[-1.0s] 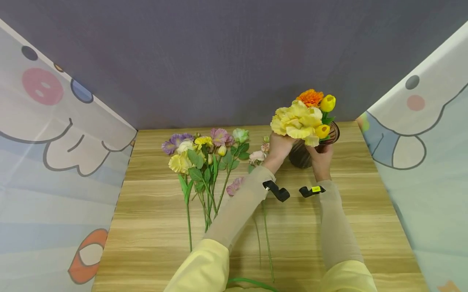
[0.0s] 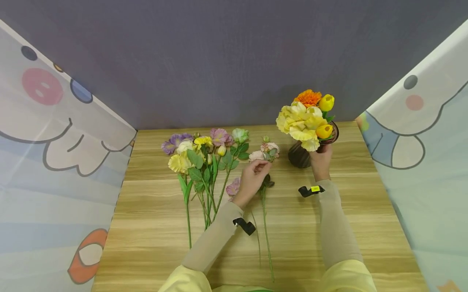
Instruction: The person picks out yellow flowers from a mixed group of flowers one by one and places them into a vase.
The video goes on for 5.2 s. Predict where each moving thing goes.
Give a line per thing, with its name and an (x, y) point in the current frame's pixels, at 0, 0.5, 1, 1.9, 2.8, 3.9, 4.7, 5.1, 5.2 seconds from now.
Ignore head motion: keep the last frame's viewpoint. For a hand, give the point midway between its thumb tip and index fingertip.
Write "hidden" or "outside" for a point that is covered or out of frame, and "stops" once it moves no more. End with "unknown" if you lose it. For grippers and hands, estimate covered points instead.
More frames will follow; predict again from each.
bright yellow carnation: (203, 143) (203, 143) (203, 143) (203, 143) (202, 144) (182, 122) (173, 121) (181, 136) (183, 132)
left hand: (272, 165) (241, 177) (222, 180) (208, 183) (207, 183) (214, 165) (241, 130) (249, 126) (251, 124)

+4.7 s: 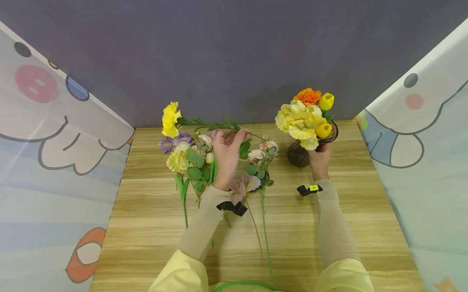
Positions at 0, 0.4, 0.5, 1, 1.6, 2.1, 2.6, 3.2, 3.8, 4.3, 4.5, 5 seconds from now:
bright yellow carnation: (171, 119) (179, 135) (181, 131) (198, 114) (236, 99) (255, 100) (258, 101) (271, 116) (283, 113) stops
left hand: (240, 129) (248, 124) (250, 123) (266, 119) (290, 115) (297, 123) (293, 121) (286, 118) (292, 128) (269, 145) (259, 155) (229, 166)

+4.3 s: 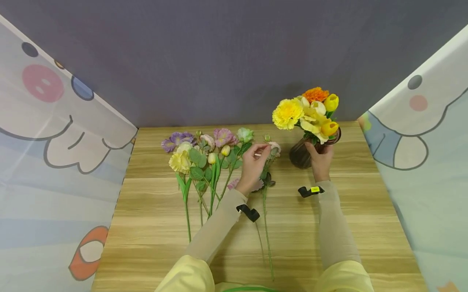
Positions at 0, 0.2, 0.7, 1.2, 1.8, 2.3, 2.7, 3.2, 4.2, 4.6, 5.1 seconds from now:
cream yellow tulip: (225, 150) (225, 150) (225, 150) (225, 150) (222, 152) (221, 151) (221, 152) (227, 137) (201, 114) (218, 120) (233, 132)
left hand: (271, 146) (262, 155) (231, 166) (219, 173) (215, 171) (214, 173) (213, 172) (218, 160) (233, 121) (251, 122) (262, 123)

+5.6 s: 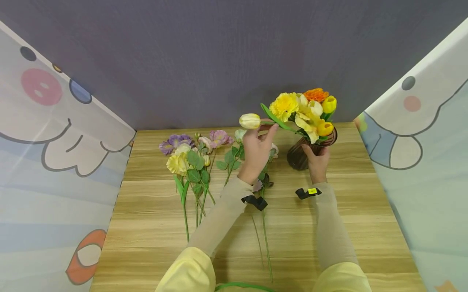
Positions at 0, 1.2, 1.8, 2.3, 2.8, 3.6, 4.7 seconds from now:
cream yellow tulip: (250, 121) (291, 120) stops
large pale yellow poppy: (177, 164) (177, 164) (177, 164) (177, 164) (177, 164) (177, 163) (185, 155)
left hand: (278, 122) (282, 143) (253, 164) (224, 175) (195, 185) (184, 188) (197, 181)

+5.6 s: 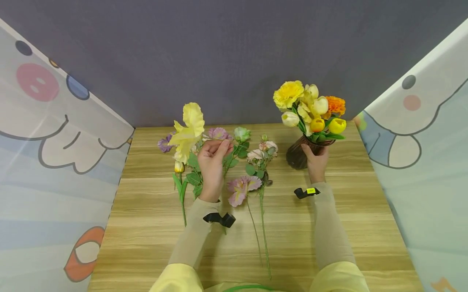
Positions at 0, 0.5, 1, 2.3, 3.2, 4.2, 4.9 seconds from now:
large pale yellow poppy: (187, 131) (210, 115) (250, 112) (281, 119) (288, 115) stops
left hand: (225, 141) (251, 119) (278, 123) (302, 131) (298, 131) (226, 173) (196, 185)

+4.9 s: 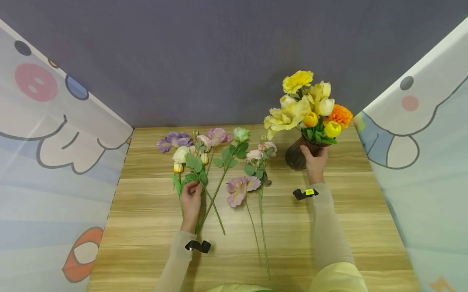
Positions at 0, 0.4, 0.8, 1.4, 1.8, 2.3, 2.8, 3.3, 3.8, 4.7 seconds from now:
cream rose with leaves: (182, 154) (182, 154) (182, 155) (179, 155) (172, 145) (155, 127) (153, 122) (181, 113) (209, 103) (250, 110)
left hand: (195, 185) (196, 183) (195, 183) (192, 183) (188, 174) (187, 156) (204, 136) (242, 123) (260, 117) (287, 133)

